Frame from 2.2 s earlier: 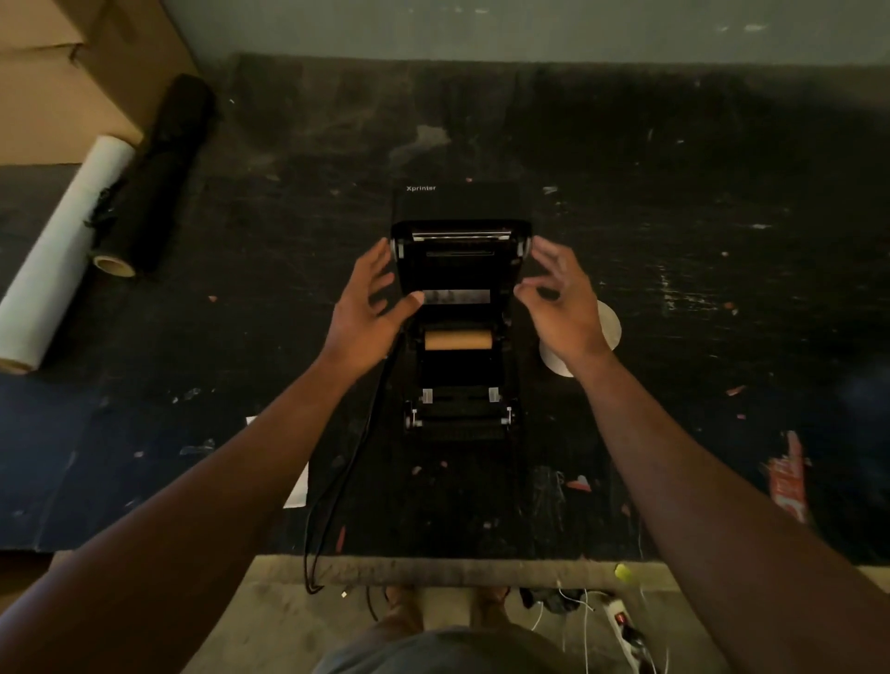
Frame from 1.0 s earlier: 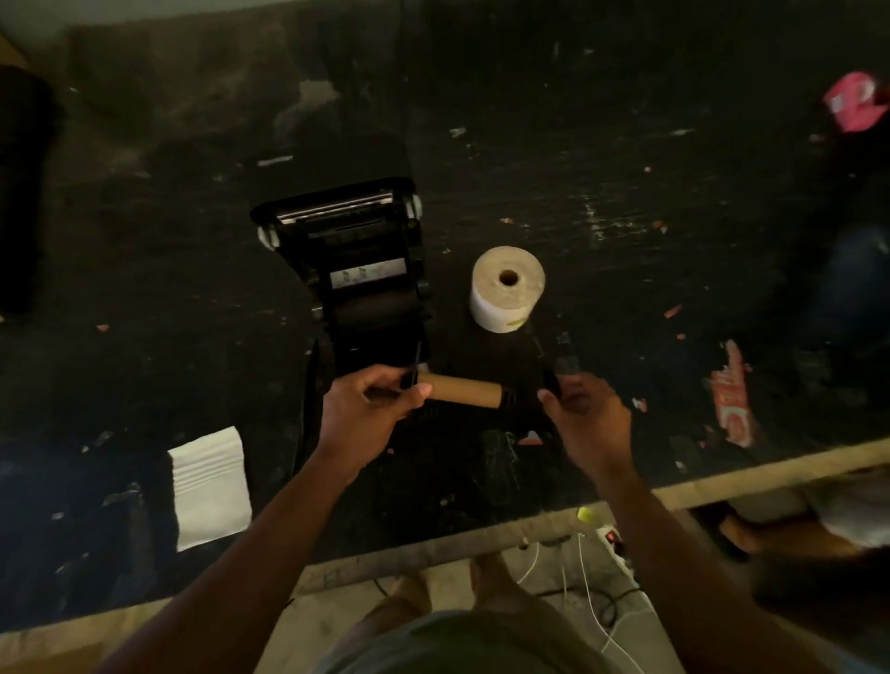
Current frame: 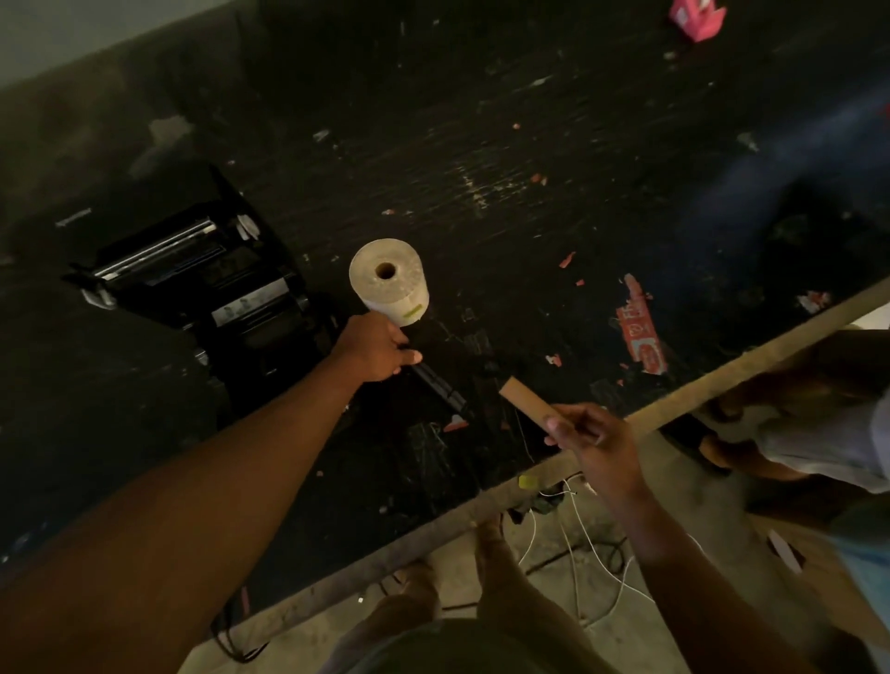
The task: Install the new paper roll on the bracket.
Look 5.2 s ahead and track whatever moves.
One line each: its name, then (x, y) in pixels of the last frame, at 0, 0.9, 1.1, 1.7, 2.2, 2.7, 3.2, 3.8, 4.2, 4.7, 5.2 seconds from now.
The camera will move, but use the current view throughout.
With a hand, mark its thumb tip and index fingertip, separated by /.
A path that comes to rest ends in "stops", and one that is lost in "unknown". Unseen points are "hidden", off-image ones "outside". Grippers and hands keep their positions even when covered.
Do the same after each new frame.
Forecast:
brown cardboard core: (534, 407) (485, 389) (484, 387) stops
white paper roll: (389, 281) (396, 280) (398, 293) (360, 333) (283, 378) (265, 425) (232, 411) (298, 392) (368, 375) (524, 294) (584, 307)
black roll spindle: (432, 381) (436, 391) (436, 391) (436, 391) (436, 391) (443, 397) (343, 350) (364, 369) (431, 361) (465, 292) (522, 301)
small yellow-green sticker: (414, 311) (413, 297) (413, 300) (443, 347) (479, 390) stops
left hand: (418, 358)/(407, 351) (406, 275)/(379, 274) (391, 276)/(376, 288) (347, 314)/(342, 331) (251, 374)/(260, 371) (214, 439)/(236, 419) (167, 431)/(203, 408) (254, 399)/(269, 386) (329, 373)/(333, 367) (442, 283)/(443, 291) (493, 340)/(497, 328)
right hand: (549, 421)/(551, 411) (483, 394)/(497, 370) (444, 331)/(454, 302) (450, 350)/(455, 347) (472, 397)/(487, 374) (419, 377)/(396, 369) (394, 321)/(381, 303) (380, 366)/(370, 348) (430, 347)/(424, 355) (555, 282)/(570, 284) (615, 298)/(625, 299)

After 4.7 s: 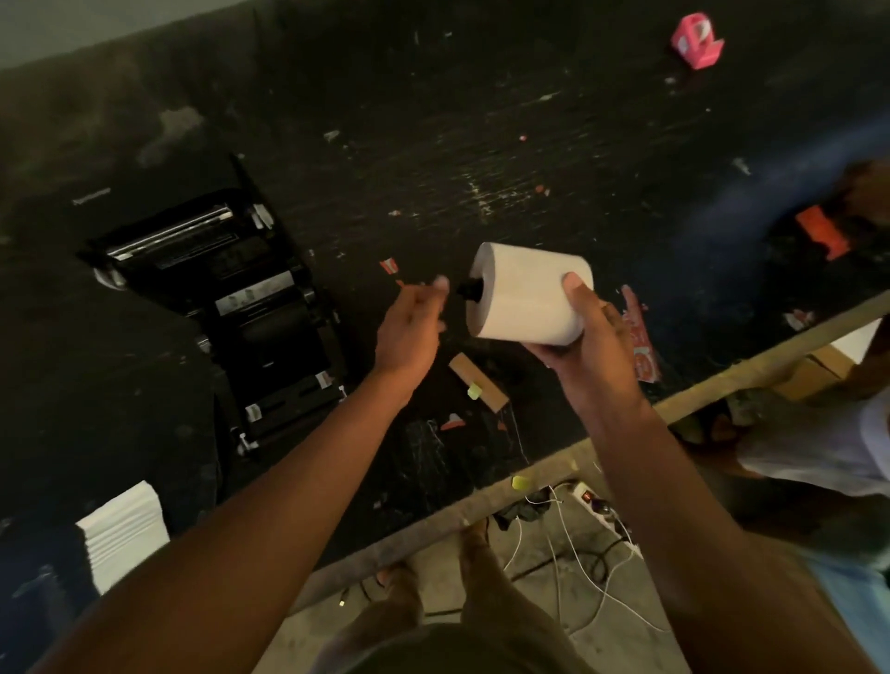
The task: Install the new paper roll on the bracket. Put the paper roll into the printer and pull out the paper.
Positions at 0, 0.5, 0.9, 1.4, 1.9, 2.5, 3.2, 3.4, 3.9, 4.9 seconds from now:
white paper roll: (530, 295) (584, 312) (604, 342) (516, 330) (369, 363) (197, 407) (249, 334) (256, 332) (258, 332) (263, 338)
black roll spindle: (471, 290) (525, 302) (549, 329) (458, 327) (370, 344) (250, 368) hidden hidden hidden hidden
black spindle end disc: hidden (490, 332) (488, 326) (439, 323) (316, 379) hidden hidden hidden hidden hidden
left hand: (449, 280)/(449, 290) (493, 342)/(498, 330) (486, 340)/(491, 314) (432, 346)/(433, 315) (309, 399)/(306, 362) (171, 445)/(176, 418) (237, 366)/(210, 349) (242, 363)/(212, 346) stops
right hand: (560, 284)/(573, 287) (616, 303)/(624, 305) (636, 333)/(647, 339) (543, 318)/(549, 323) (380, 345)/(412, 334) (204, 399)/(236, 362) (266, 333)/(288, 312) (273, 332)/(296, 311) (277, 332)/(301, 311) (283, 335)/(308, 313)

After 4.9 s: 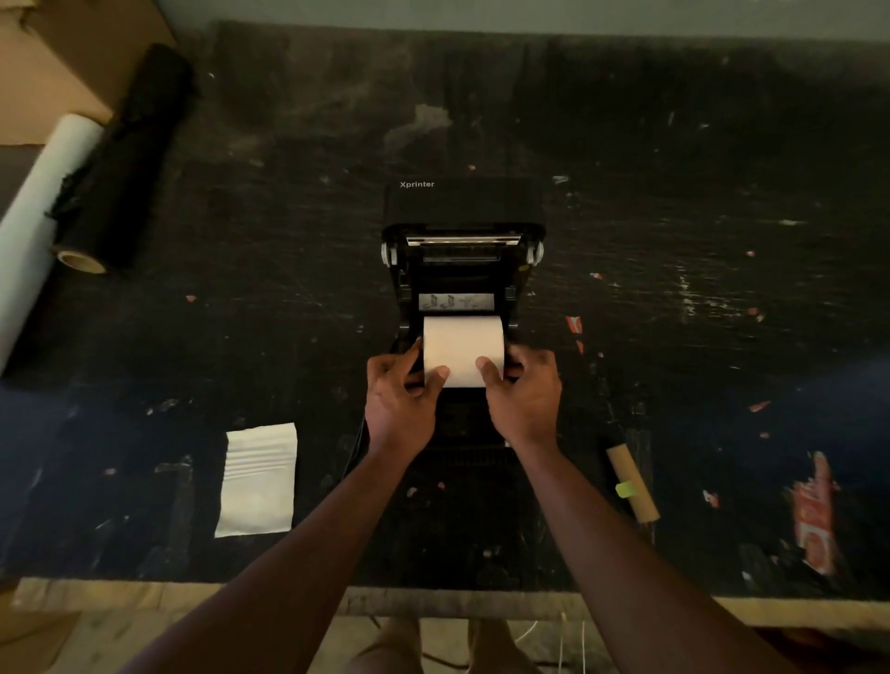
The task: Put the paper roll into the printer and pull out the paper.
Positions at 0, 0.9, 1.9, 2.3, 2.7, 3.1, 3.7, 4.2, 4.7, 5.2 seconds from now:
white paper roll: (463, 352) (461, 378) (458, 387) (459, 387) (458, 394) (464, 401) (460, 409) stops
left hand: (441, 369)/(415, 339) (434, 373)/(425, 373) (429, 399)/(423, 393) (431, 396)/(421, 395) (428, 407)/(404, 394) (444, 435)/(457, 414) (447, 435)/(458, 413) (439, 445)/(459, 424) (434, 443)/(453, 431) (444, 441)/(457, 428)
right hand: (485, 358)/(508, 345) (491, 373)/(500, 374) (487, 395)/(494, 392) (491, 404)/(500, 397) (472, 439)/(470, 412) (472, 438)/(464, 423) (476, 446)/(471, 425) (479, 446)/(467, 437) (480, 446)/(473, 442) (480, 443)/(480, 440)

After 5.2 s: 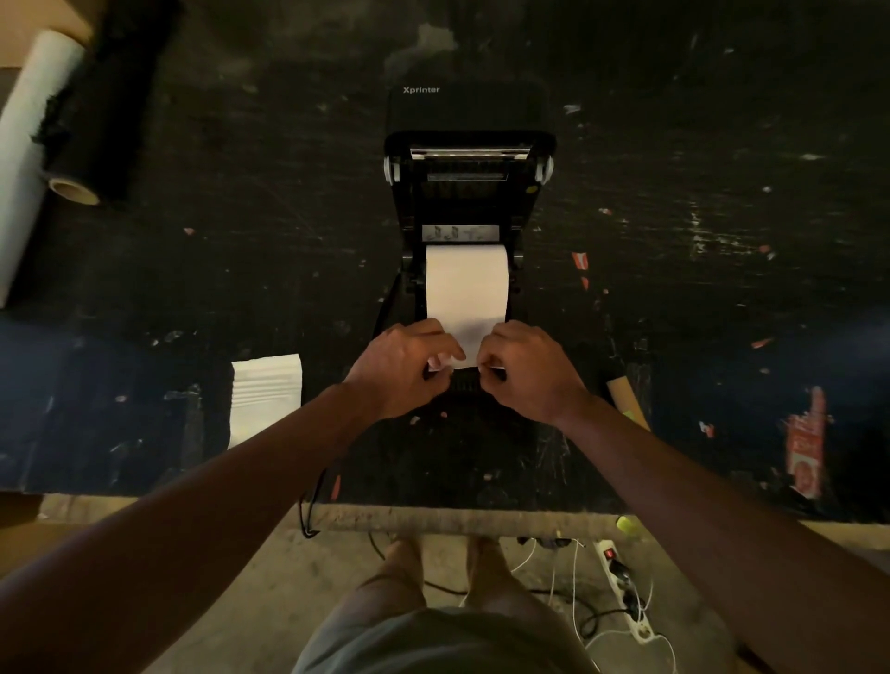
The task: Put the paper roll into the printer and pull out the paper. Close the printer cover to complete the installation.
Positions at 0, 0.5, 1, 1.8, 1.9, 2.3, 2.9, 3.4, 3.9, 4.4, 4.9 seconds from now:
black printer cover: (469, 146) (469, 146) (469, 146) (467, 146) (468, 142) (468, 255) (466, 301) stops
white paper roll: (467, 283) (465, 287) (465, 293) (464, 473) stops
left hand: (448, 367)/(461, 354) (440, 371)/(448, 366) (446, 414)/(451, 400) (381, 136)/(369, 126) (401, 113)/(398, 130) (401, 274)/(381, 235) (407, 381)/(387, 326) stops
right hand: (483, 370)/(483, 367) (498, 370)/(495, 367) (492, 411)/(490, 397) (545, 106)/(554, 107) (536, 81)/(528, 126) (541, 269)/(559, 246) (522, 378)/(543, 334) stops

